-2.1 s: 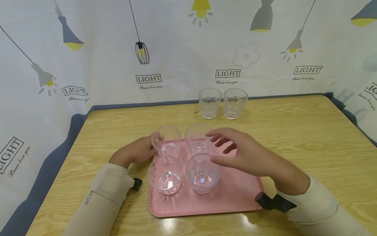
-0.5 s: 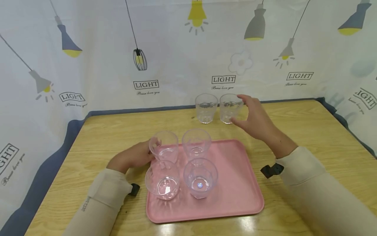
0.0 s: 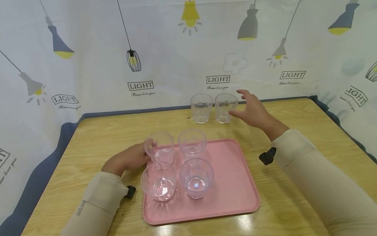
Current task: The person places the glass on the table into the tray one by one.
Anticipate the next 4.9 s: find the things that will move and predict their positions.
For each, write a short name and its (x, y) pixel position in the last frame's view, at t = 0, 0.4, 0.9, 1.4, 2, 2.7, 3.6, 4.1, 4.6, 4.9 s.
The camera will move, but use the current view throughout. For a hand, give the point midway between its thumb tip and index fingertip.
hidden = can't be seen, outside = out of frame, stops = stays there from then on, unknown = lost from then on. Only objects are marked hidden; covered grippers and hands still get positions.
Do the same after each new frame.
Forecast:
clear plastic glass: (225, 108) (225, 108) (225, 108) (225, 108) (225, 108) (225, 110) (223, 120) (225, 129) (224, 139) (223, 143)
right hand: (231, 101) (227, 101) (224, 101) (224, 102) (224, 103) (224, 104) (223, 114) (222, 123) (220, 134) (220, 137)

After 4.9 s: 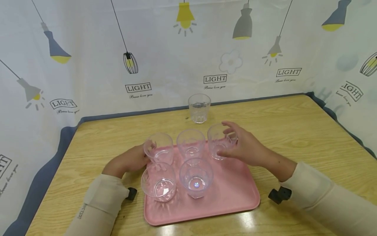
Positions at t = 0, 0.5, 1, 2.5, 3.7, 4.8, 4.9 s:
right hand: (218, 136) (219, 139) (219, 138) (223, 110) (214, 101) (205, 104) (205, 104)

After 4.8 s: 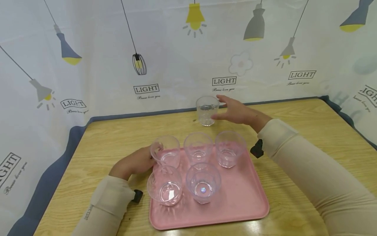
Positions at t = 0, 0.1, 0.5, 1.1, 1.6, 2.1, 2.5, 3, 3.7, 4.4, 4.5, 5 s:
clear plastic glass: (207, 111) (207, 111) (207, 111) (207, 111) (207, 111) (208, 111) (215, 111) (225, 113) (241, 115) (255, 123) (257, 124) (264, 136)
right hand: (213, 107) (213, 107) (211, 107) (210, 106) (210, 105) (211, 106) (216, 106) (228, 108) (243, 109) (256, 118) (258, 120) (265, 130)

